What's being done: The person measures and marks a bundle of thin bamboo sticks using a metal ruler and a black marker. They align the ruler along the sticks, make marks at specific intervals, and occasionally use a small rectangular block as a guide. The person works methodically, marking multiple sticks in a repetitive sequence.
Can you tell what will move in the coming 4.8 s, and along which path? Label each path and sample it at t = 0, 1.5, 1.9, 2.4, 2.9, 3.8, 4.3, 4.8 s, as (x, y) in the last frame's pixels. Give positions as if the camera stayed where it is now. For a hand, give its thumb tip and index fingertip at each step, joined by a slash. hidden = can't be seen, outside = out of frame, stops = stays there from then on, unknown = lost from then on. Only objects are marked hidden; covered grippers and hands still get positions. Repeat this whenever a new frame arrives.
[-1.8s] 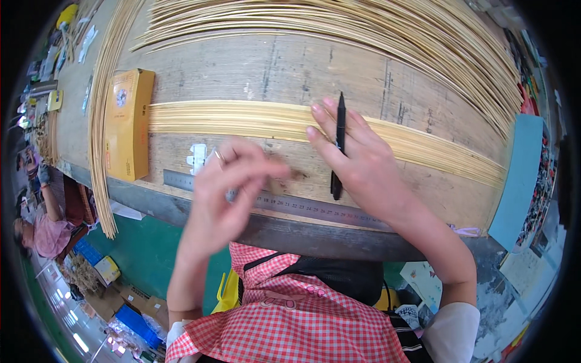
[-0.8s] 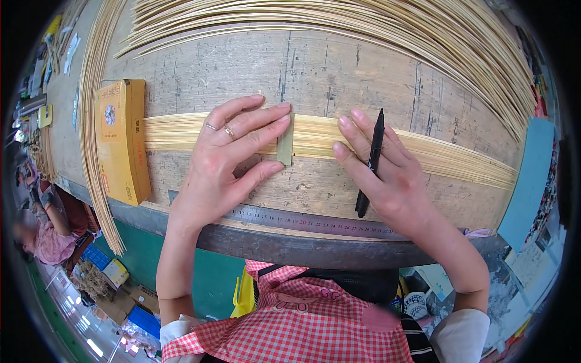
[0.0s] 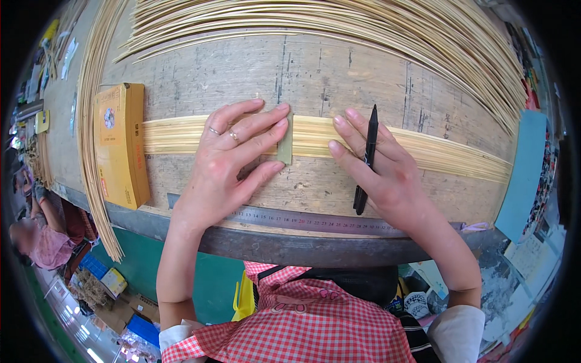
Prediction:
black marker pen: (368, 161) (338, 170) (335, 172) (329, 211) (336, 170) (450, 178) (433, 176) (430, 174)
small green rectangular guide block: (285, 138) (286, 138) (287, 139) (287, 138) (288, 138) (280, 138) (272, 138) (270, 136)
left hand: (275, 170)/(289, 123) (275, 167)/(289, 124) (273, 168)/(289, 125) (272, 167)/(289, 124) (271, 167)/(289, 124) (261, 164)/(281, 125) (252, 164)/(273, 126) (252, 164)/(271, 125)
right hand: (358, 166)/(334, 144) (318, 156)/(315, 125) (314, 157)/(309, 129) (311, 197)/(306, 171) (315, 155)/(310, 124) (430, 175)/(431, 147) (426, 179)/(419, 152) (424, 178)/(417, 152)

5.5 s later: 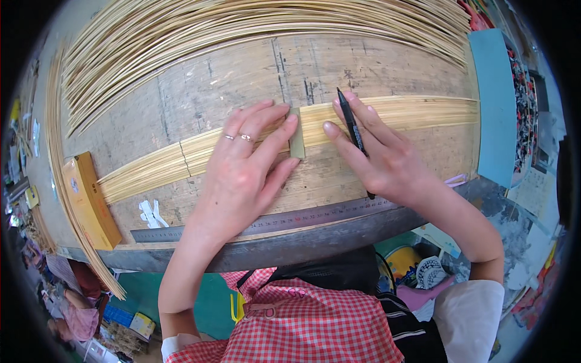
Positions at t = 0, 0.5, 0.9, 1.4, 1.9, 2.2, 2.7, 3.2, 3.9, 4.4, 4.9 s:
black marker pen: (357, 142) (351, 140) (356, 140) (375, 160) (349, 155) (347, 157) (356, 183) (347, 155) (370, 200) (445, 135) (442, 132)
left hand: (290, 164)/(299, 122) (280, 161)/(290, 122) (284, 161)/(293, 122) (286, 162)/(295, 122) (286, 162)/(297, 122) (285, 161)/(296, 123) (285, 161)/(296, 123) (285, 163)/(295, 123) (288, 161)/(297, 122) (279, 161)/(288, 124) (272, 160)/(282, 124)
right hand: (355, 151)/(333, 125) (352, 158)/(331, 124) (354, 153)/(334, 125) (346, 153)/(343, 117) (324, 140)/(321, 117) (321, 143)/(316, 120) (329, 166)/(324, 146) (320, 136)/(316, 116) (348, 183)/(341, 156) (436, 135)/(427, 109) (434, 133)/(423, 105)

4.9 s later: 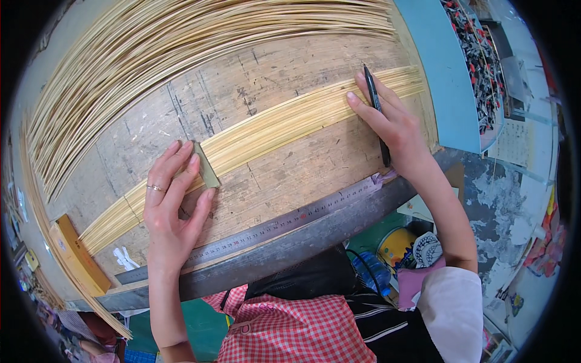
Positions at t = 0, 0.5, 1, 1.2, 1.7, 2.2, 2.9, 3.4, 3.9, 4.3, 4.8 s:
black marker pen: (378, 114) (377, 118) (376, 121) (374, 120) (372, 121) (407, 122) (361, 126) (371, 158) (361, 130) (375, 154) (367, 139)
small green rectangular guide block: (207, 165) (206, 166) (234, 156) (299, 124) (306, 121) stops
left hand: (204, 192)/(199, 158) (204, 192)/(199, 159) (229, 184)/(227, 148) (295, 148)/(298, 115) (302, 142)/(303, 112) stops
right hand: (371, 118)/(347, 92) (374, 120)/(349, 96) (372, 124)/(349, 100) (370, 124)/(347, 99) (369, 128)/(347, 100) (380, 122)/(373, 80) (337, 118)/(328, 102) (347, 147)/(339, 133) (335, 122)/(330, 103) (347, 138)/(340, 127) (341, 124)/(333, 114)

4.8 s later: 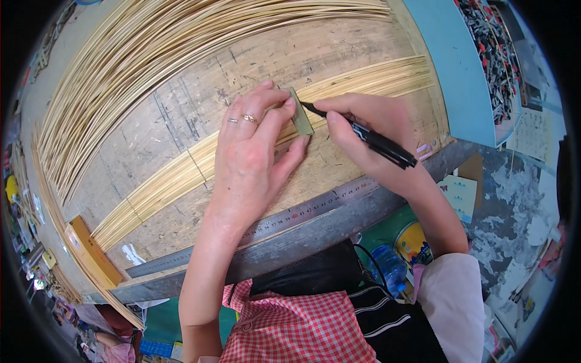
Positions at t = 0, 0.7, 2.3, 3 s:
black marker pen: (360, 132) (348, 123) (330, 77) (359, 177)
small green rectangular guide block: (300, 113) (294, 112) (296, 214) (296, 214)
bundle of thin bamboo sticks: (198, 163) (198, 163) (167, 180) (61, 229)
left hand: (293, 138)/(293, 107) (293, 138)/(288, 107) (154, 201)/(147, 192) (105, 300)/(98, 296)
right hand: (330, 118)/(322, 108) (345, 130)/(319, 101) (344, 97)/(318, 74) (316, 115)/(335, 57)

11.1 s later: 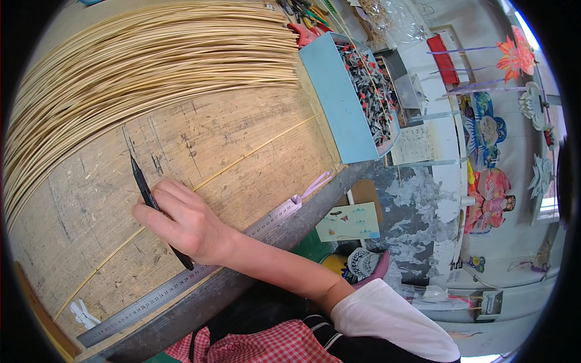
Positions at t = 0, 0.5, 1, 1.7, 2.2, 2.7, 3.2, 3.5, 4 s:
black marker pen: (160, 215) (160, 215) (160, 215) (160, 215) (160, 215) (160, 215) (162, 214) (161, 213) (177, 195)

